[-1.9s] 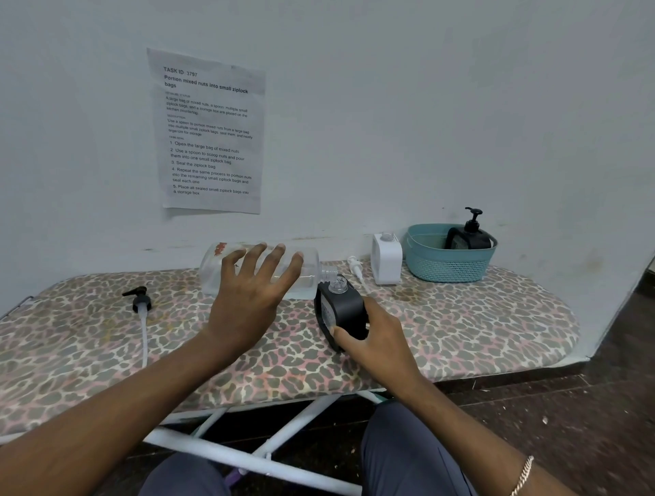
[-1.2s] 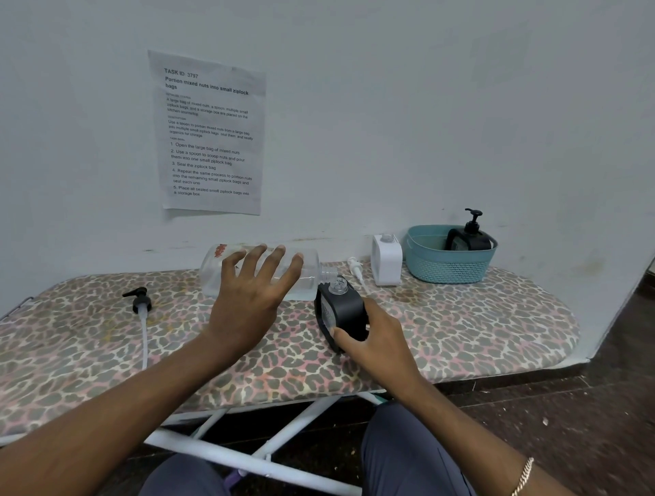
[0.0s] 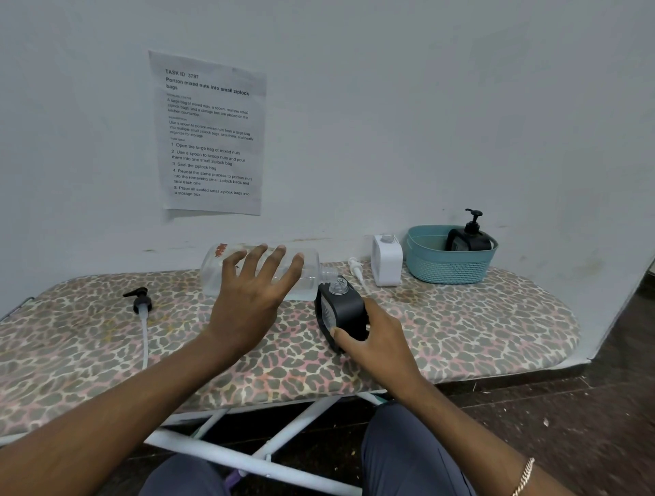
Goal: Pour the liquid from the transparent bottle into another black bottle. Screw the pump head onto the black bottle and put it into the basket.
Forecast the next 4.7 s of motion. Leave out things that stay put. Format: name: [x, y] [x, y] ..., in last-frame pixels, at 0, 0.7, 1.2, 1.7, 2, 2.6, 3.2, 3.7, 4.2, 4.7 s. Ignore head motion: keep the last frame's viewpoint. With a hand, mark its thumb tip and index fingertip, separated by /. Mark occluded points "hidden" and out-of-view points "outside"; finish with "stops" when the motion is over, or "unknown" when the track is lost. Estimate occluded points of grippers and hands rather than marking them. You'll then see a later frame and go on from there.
transparent plastic bottle: [267, 272] [267, 276] [258, 282] [221, 290] [213, 295] stops
black square dispenser bottle: [342, 314] [341, 313] [329, 315] [316, 317] [316, 316] [305, 319] [296, 321] stops
black pump head: hidden hidden hidden [290, 274] [290, 274] [290, 274] [290, 274] [290, 274] [293, 274] [294, 251]
left hand: [252, 287]/[285, 255] [252, 291]/[285, 258] [264, 305]/[271, 257] [238, 293]/[204, 275] [241, 308]/[200, 291] [267, 313]/[218, 301] [307, 331]/[280, 311] [294, 334]/[282, 313] stops
right hand: [335, 331]/[346, 315] [335, 330]/[344, 313] [322, 330]/[331, 308] [304, 331]/[316, 314] [301, 345]/[318, 324] [302, 354]/[314, 323] [317, 361]/[304, 342] [338, 266]/[328, 258] [281, 269]/[300, 262] [289, 253]/[300, 256]

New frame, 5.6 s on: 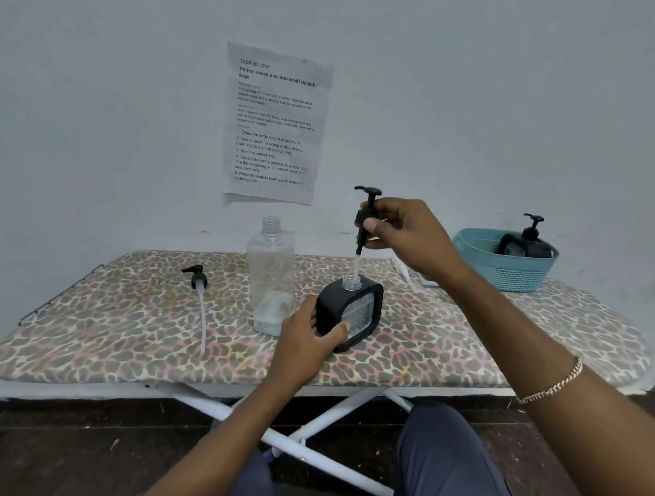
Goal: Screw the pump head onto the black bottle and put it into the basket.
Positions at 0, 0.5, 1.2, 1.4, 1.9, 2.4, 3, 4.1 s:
black pump head: [365, 216] [353, 261] [352, 271] stops
right hand: [369, 223]/[360, 213] [353, 270]/[349, 255] [337, 286]/[362, 274] [350, 282]/[350, 265] [345, 281]/[344, 261] [333, 284]/[353, 272] [331, 284]/[341, 263] [349, 285]/[340, 268]

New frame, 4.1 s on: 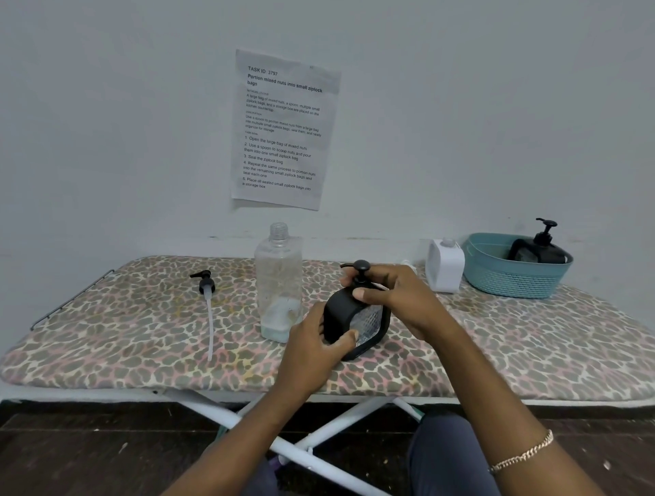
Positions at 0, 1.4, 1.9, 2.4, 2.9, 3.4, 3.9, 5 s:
black square dispenser bottle: [356, 322] [355, 322] [366, 323] [421, 294] [508, 223] [529, 207] [518, 236] [514, 255]
black pump head: [361, 279] [360, 280] [366, 287] [426, 253] [521, 181] [542, 170] [525, 208] [521, 234]
left hand: [356, 328]/[347, 304] [358, 328]/[348, 306] [356, 323]/[347, 293] [402, 285]/[399, 256] [488, 208]/[468, 206] [495, 198]/[500, 196] [501, 227]/[509, 226] [500, 254]/[508, 249]
right hand: [356, 292]/[348, 275] [353, 293]/[357, 274] [386, 315]/[375, 280] [445, 289]/[444, 269] [529, 213]/[541, 205] [538, 196]/[554, 200] [521, 231]/[545, 238] [512, 254]/[525, 260]

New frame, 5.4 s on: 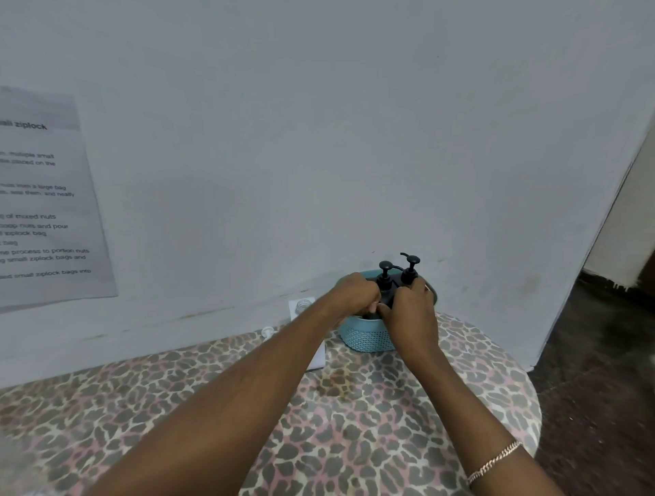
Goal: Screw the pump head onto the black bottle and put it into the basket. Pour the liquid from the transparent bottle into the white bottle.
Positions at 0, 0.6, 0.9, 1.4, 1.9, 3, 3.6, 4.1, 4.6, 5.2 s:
transparent plastic bottle: outside outside outside outside outside outside [25, 477] [77, 483] [75, 490] [66, 480]
black square dispenser bottle: [383, 302] [382, 304] [371, 309] [378, 307] stops
white square dispenser bottle: [308, 333] [308, 333] [308, 333] [308, 333] [304, 332] [213, 394] [206, 482] outside outside outside
left hand: [366, 309]/[371, 308] [365, 300]/[372, 294] [334, 313]/[334, 302] [263, 356]/[258, 324] [213, 395]/[204, 355] outside outside outside outside outside
right hand: [379, 304]/[395, 302] [376, 306]/[394, 308] [376, 310]/[387, 302] [294, 344]/[332, 314] [284, 345]/[319, 330] [195, 416]/[235, 386] outside/[233, 448] outside/[212, 490] outside outside

